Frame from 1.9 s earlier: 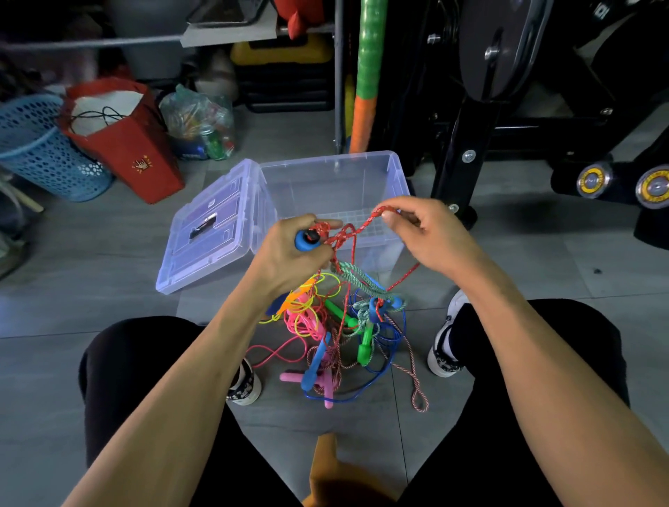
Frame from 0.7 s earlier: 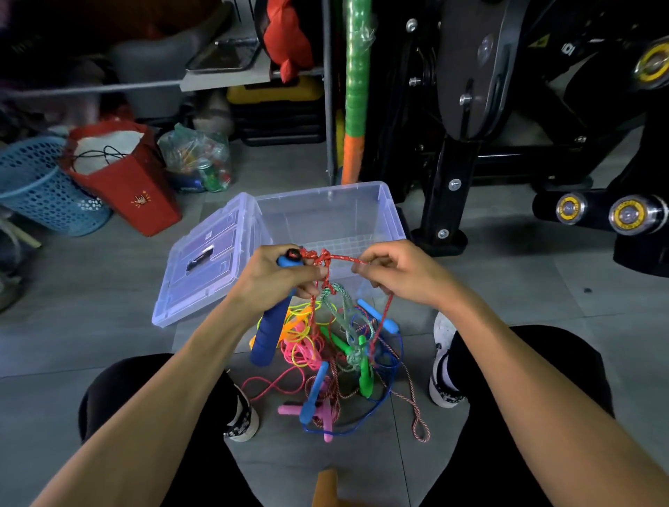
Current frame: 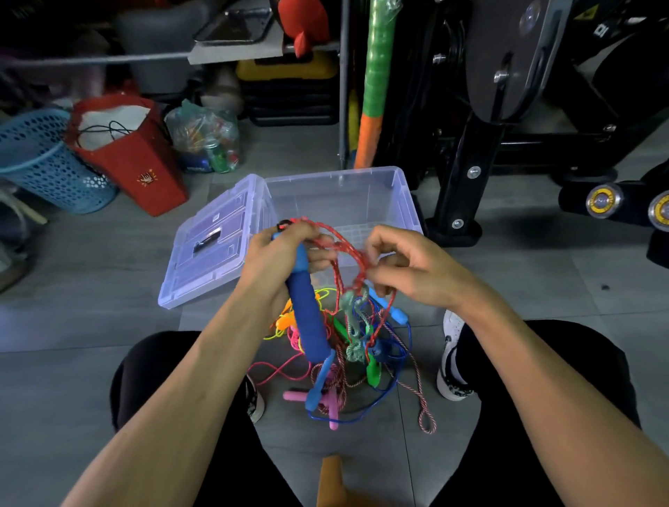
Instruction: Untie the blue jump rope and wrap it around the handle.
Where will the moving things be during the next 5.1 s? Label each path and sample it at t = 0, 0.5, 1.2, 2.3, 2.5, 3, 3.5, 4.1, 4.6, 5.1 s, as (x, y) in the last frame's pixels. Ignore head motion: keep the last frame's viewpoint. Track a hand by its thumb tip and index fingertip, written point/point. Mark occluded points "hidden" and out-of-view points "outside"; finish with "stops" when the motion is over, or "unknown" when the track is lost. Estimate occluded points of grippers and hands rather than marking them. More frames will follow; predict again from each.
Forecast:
blue-handled jump rope with red cord: (305, 263) (290, 262) (300, 258) (359, 271) (370, 270) (366, 267) (360, 279) (363, 251) (373, 276) (315, 286)
green jump rope with green-white cord: (358, 329) (381, 345) stops
left hand: (312, 235)/(317, 235) (309, 235)/(315, 240) (291, 244)/(290, 248) (370, 281)/(367, 275) (387, 287)/(378, 288) (360, 277)/(356, 277) (368, 248)/(364, 281) (328, 259)/(325, 283) (313, 275)/(303, 295) (334, 243)/(325, 268)
right hand: (365, 269)/(377, 272) (341, 257)/(334, 245) (389, 271)/(406, 273) (395, 238)/(422, 241) (406, 235)/(434, 238) (386, 257)/(400, 259) (378, 250)/(388, 255) (422, 214)/(429, 221) (449, 217)/(458, 222) (358, 292)/(344, 265)

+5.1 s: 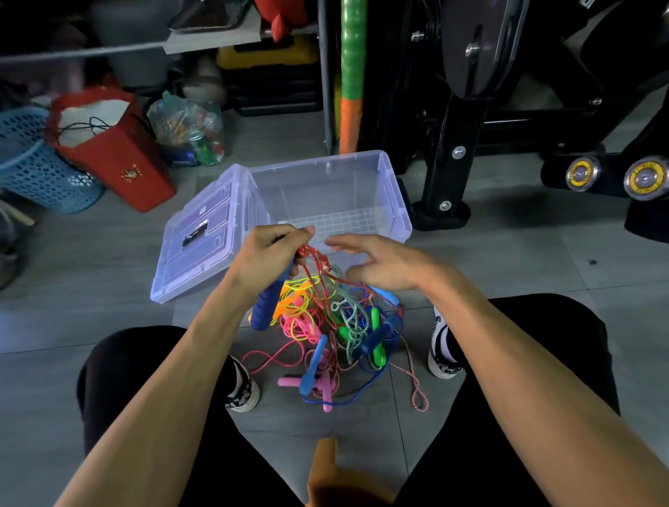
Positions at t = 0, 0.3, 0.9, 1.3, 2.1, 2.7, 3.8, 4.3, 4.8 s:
blue-handled jump rope with red cord: (293, 270) (284, 271) (270, 266) (265, 268) (271, 267) (278, 268) (269, 266) (265, 265) (309, 267)
green jump rope with green-white cord: (353, 319) (353, 319) (353, 319) (353, 319) (353, 319) (353, 319) (328, 310) (346, 312) (335, 320)
left hand: (310, 226)/(302, 252) (298, 216)/(291, 242) (270, 209)/(264, 229) (254, 213)/(252, 229) (262, 217)/(258, 231) (285, 222)/(283, 231) (281, 213)/(265, 237) (244, 201)/(231, 225) (317, 241)/(313, 231)
right hand: (336, 274)/(323, 249) (329, 260)/(335, 270) (330, 251)/(332, 259) (338, 254)/(328, 241) (380, 212)/(386, 200) (325, 265)/(315, 248) (332, 236)/(351, 254) (376, 264)/(375, 261) (335, 249)/(356, 263)

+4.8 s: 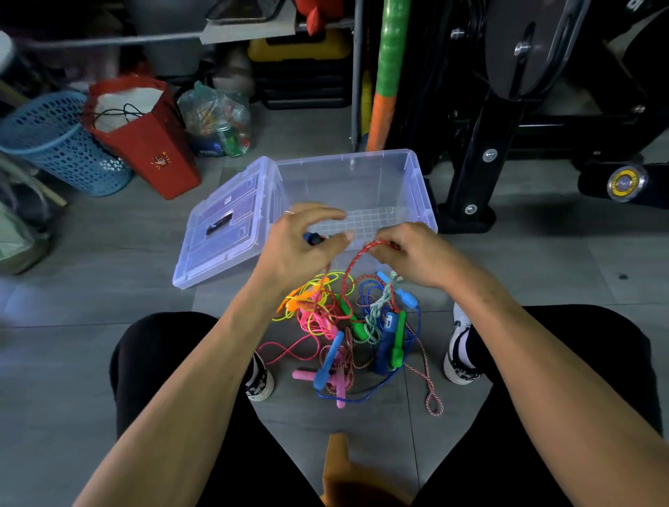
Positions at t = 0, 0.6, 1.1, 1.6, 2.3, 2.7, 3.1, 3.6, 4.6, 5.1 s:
blue-handled jump rope with red cord: (340, 261) (344, 241) (319, 242) (323, 276) (358, 251) (345, 276) (322, 260) (330, 269) (329, 278) (326, 279)
green jump rope with green-white cord: (376, 316) (383, 314) (386, 319) (386, 316) (391, 334) (389, 323) (398, 326) (389, 312) (381, 306) (372, 292)
left hand: (351, 236)/(346, 226) (345, 239)/(345, 223) (301, 229)/(309, 229) (348, 229)/(343, 249) (365, 249)/(374, 244) (332, 238)/(329, 211) (315, 208)/(325, 222) (315, 210)/(318, 224) (360, 252)/(338, 251) (356, 243)/(330, 249)
right hand: (367, 245)/(387, 261) (370, 234)/(369, 251) (371, 244)/(372, 257) (365, 237)/(367, 255) (370, 245)/(379, 265) (379, 241)/(383, 261) (378, 250)/(383, 256) (376, 253)/(365, 245) (370, 254)/(369, 226) (381, 249)/(377, 245)

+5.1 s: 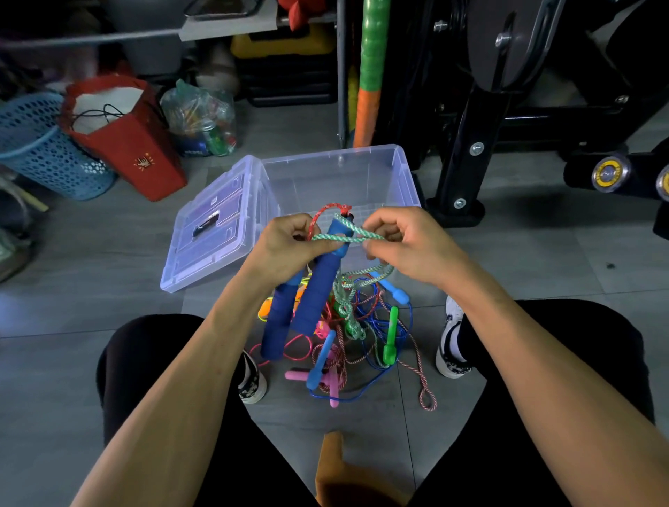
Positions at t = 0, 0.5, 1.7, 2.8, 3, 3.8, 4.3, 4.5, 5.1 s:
blue-handled jump rope with red cord: (311, 280) (311, 264) (327, 280) (363, 238) (357, 240) (365, 231) (350, 226) (341, 237) (337, 238)
green jump rope with green-white cord: (355, 293) (373, 311) (393, 327) stops
left hand: (341, 242)/(314, 248) (300, 203)/(297, 232) (306, 244)/(299, 220) (344, 257)/(350, 255) (331, 263)/(329, 269) (341, 245)/(347, 242) (319, 261)/(315, 232) (302, 275)/(319, 248) (315, 269)/(315, 252)
right hand: (366, 247)/(361, 244) (400, 286)/(400, 287) (334, 250)/(336, 256) (362, 199)/(360, 204) (366, 193)/(369, 199) (379, 188)/(370, 196) (372, 195)/(372, 215) (375, 194)/(389, 212) (376, 190)/(378, 233)

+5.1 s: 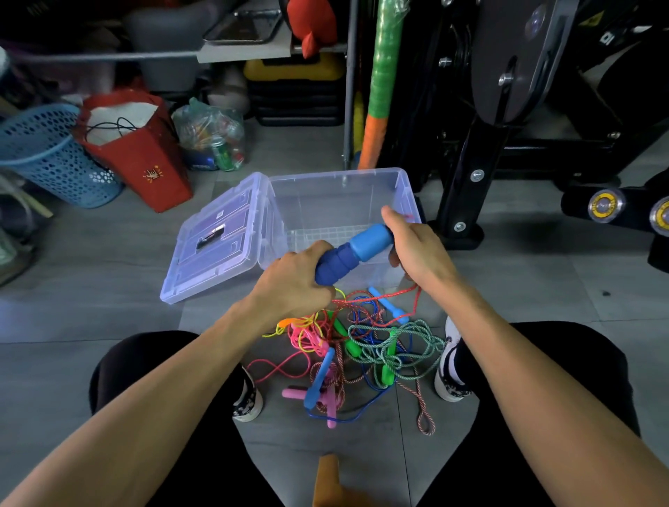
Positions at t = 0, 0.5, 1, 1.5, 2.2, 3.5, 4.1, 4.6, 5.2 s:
blue-handled jump rope with red cord: (345, 257) (331, 300) (297, 219) (331, 302) (321, 265) (264, 254) (308, 314) (280, 250) (297, 268)
left hand: (321, 286)/(322, 270) (293, 304)/(299, 284) (304, 251)/(294, 246) (296, 292)/(311, 279) (296, 294)/(292, 283) (266, 294)/(261, 294) (278, 303)/(301, 291) (286, 283)/(273, 290) (293, 310)/(300, 292)
right hand: (384, 212)/(385, 253) (351, 237)/(358, 254) (372, 249)/(378, 268) (360, 247)/(370, 262) (347, 274)/(358, 284) (309, 298)/(327, 315) (321, 268)/(328, 272) (318, 289)/(338, 298) (330, 260)/(337, 276)

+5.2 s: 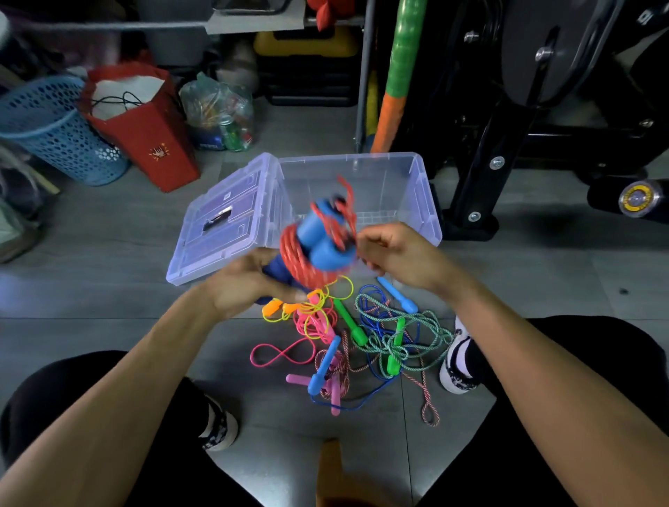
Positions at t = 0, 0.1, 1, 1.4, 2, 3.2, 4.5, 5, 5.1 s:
blue-handled jump rope with red cord: (308, 254) (296, 226) (286, 221) (287, 226) (332, 238) (340, 243) (343, 242) (352, 242) (350, 247)
left hand: (303, 299)/(310, 280) (311, 269)/(311, 254) (288, 235)/(304, 246) (288, 251)/(287, 250) (327, 277)/(311, 255) (333, 281)/(320, 248) (328, 274)/(314, 269) (334, 271)/(323, 265) (332, 275)/(321, 270)
right hand: (343, 247)/(350, 264) (336, 256)/(342, 273) (392, 230)/(385, 235) (381, 232)/(375, 240) (353, 223)/(358, 225) (362, 254)/(368, 252) (366, 239)/(355, 223) (379, 246)/(382, 252) (379, 247)/(384, 257)

